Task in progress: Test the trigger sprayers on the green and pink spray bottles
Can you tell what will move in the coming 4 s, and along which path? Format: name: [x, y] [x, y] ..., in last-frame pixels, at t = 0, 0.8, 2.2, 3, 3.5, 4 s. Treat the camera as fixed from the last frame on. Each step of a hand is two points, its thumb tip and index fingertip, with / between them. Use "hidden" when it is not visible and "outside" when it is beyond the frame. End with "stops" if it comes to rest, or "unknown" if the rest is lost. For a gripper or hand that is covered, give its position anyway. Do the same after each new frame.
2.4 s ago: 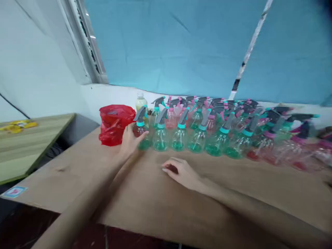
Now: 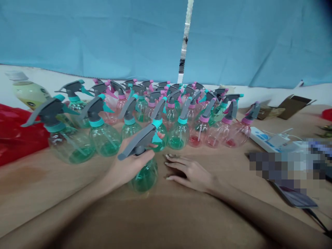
left hand: [152, 148]/[159, 137] [154, 150]/[161, 147] [153, 147]/[153, 151] [153, 147]/[156, 152] [155, 150]/[162, 145] unknown

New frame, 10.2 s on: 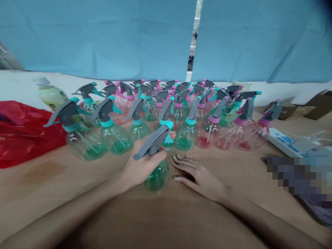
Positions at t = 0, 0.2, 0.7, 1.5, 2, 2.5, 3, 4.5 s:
green spray bottle with grey trigger head: [155, 165] [155, 165] [155, 164] [154, 165] [154, 164] [156, 166] [158, 169] [59, 145]
left hand: [164, 150]/[171, 143] [164, 150]/[168, 152] stops
right hand: [178, 181]/[172, 164] [178, 181]/[172, 164] [178, 181]/[172, 164] [178, 182]/[172, 164] [178, 182]/[171, 164] [178, 182]/[171, 165] [163, 186]/[157, 163] [57, 152]/[89, 132]

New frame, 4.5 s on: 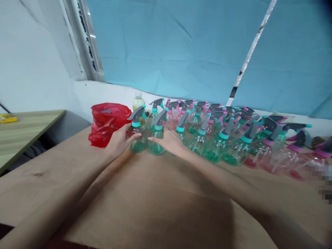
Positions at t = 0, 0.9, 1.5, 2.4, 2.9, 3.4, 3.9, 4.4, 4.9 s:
green spray bottle with grey trigger head: [157, 136] [163, 155] [250, 178] [251, 166] [246, 162] stops
left hand: [140, 134]/[136, 126] [142, 144]/[137, 137] [277, 171]/[263, 148] [262, 154]/[266, 144] [258, 152]/[260, 145] [259, 153]/[264, 144] [259, 154]/[265, 151] [258, 154]/[265, 148] [258, 153]/[262, 148]
right hand: [149, 138]/[161, 129] [154, 162]/[166, 146] [247, 188]/[237, 162] [272, 196]/[259, 170] [251, 179]/[240, 166] stops

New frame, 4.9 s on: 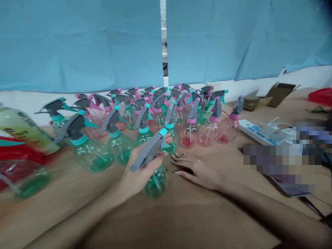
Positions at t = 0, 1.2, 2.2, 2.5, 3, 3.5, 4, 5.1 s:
left hand: [161, 156]/[168, 146] [162, 159]/[174, 147] [162, 155]/[169, 144] [164, 154]/[164, 156] [165, 154]/[169, 146] [165, 155]/[171, 139] [161, 157]/[169, 151] [162, 153]/[165, 146]

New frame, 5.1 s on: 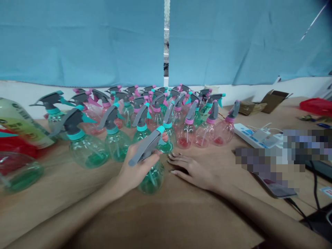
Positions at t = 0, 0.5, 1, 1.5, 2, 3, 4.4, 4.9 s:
left hand: [158, 152]/[162, 145] [160, 152]/[165, 136] [157, 156]/[166, 151] [157, 156]/[163, 153] [160, 153]/[168, 146] [159, 154]/[166, 140] [156, 155]/[167, 140] [156, 155]/[164, 136]

